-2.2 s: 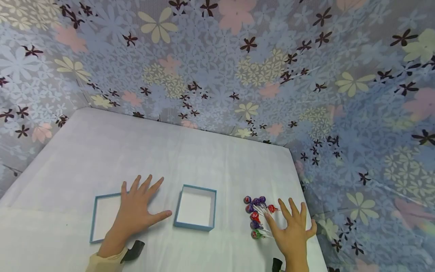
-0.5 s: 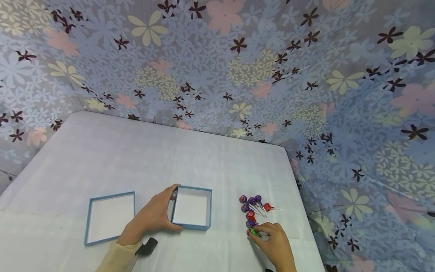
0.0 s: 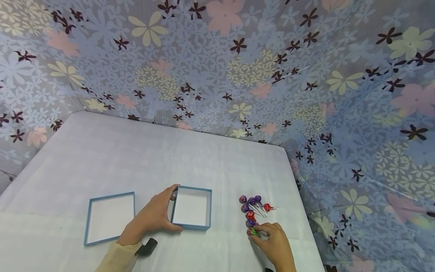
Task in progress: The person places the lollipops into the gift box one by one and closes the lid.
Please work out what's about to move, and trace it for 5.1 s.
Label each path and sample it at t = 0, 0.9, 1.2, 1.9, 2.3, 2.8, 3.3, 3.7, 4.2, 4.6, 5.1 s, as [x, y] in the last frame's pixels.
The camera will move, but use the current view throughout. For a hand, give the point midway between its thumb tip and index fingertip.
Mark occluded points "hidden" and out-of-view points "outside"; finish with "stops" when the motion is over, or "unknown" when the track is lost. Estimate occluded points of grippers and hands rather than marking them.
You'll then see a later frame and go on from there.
green lollipop: [252, 232] [250, 227] [242, 222] [231, 212] [215, 208] [195, 209] [185, 213] [181, 211] [180, 214] stops
right hand: [256, 232] [254, 227] [246, 221] [234, 212] [220, 209] [200, 209] [190, 213] [186, 211] [185, 213] stops

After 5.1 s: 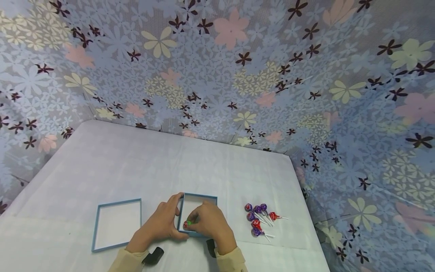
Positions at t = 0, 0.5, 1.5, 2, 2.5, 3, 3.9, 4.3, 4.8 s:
right hand: [192, 223] [193, 223] [209, 214] [235, 218] [257, 224] [263, 229] [264, 232] stops

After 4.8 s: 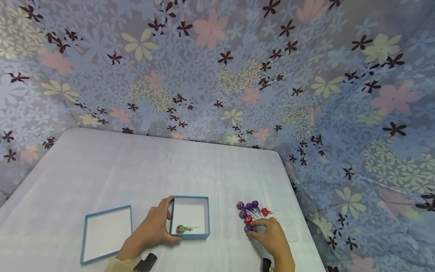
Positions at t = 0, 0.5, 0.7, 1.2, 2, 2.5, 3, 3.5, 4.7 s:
purple lollipop: [248, 228] [249, 228] [249, 224] [243, 215] [230, 201] [211, 199] [198, 206] [188, 211] [183, 216]
right hand: [253, 229] [255, 228] [254, 225] [248, 215] [234, 201] [216, 201] [203, 206] [193, 211] [188, 215]

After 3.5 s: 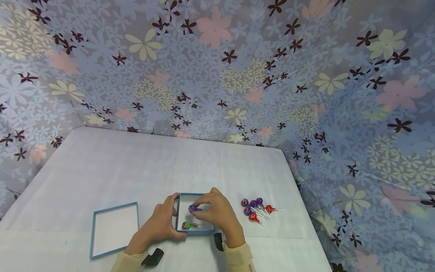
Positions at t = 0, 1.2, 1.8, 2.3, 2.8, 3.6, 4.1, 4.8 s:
purple lollipop: [193, 209] [188, 213] stops
right hand: [198, 209] [193, 212] [192, 213] [192, 214] [193, 215] [193, 213] [198, 209] [215, 203]

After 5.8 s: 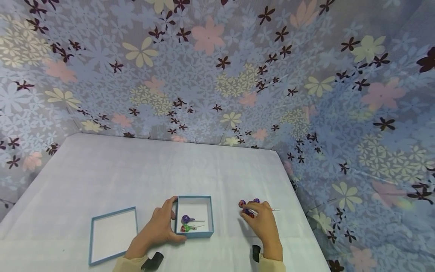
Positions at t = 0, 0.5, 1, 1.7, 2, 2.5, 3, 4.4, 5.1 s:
purple lollipop: [245, 212] [245, 212] [245, 212] [245, 212] [244, 211] [244, 211] [244, 211] [225, 203] [214, 200]
right hand: [246, 209] [251, 212] [251, 212] [251, 212] [250, 209] [249, 210] [249, 209] [229, 203] [218, 200]

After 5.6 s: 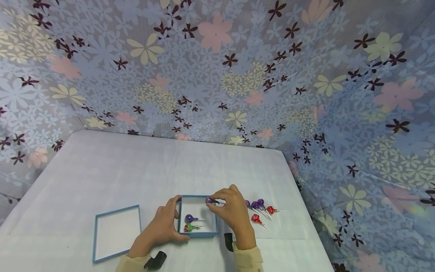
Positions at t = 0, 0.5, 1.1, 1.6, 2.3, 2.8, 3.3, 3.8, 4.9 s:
purple lollipop: [210, 200] [198, 204] [192, 207] [191, 209] [191, 210] [190, 207] [190, 212] stops
right hand: [214, 200] [202, 204] [197, 208] [197, 209] [196, 210] [195, 207] [195, 211] [195, 210] [222, 197]

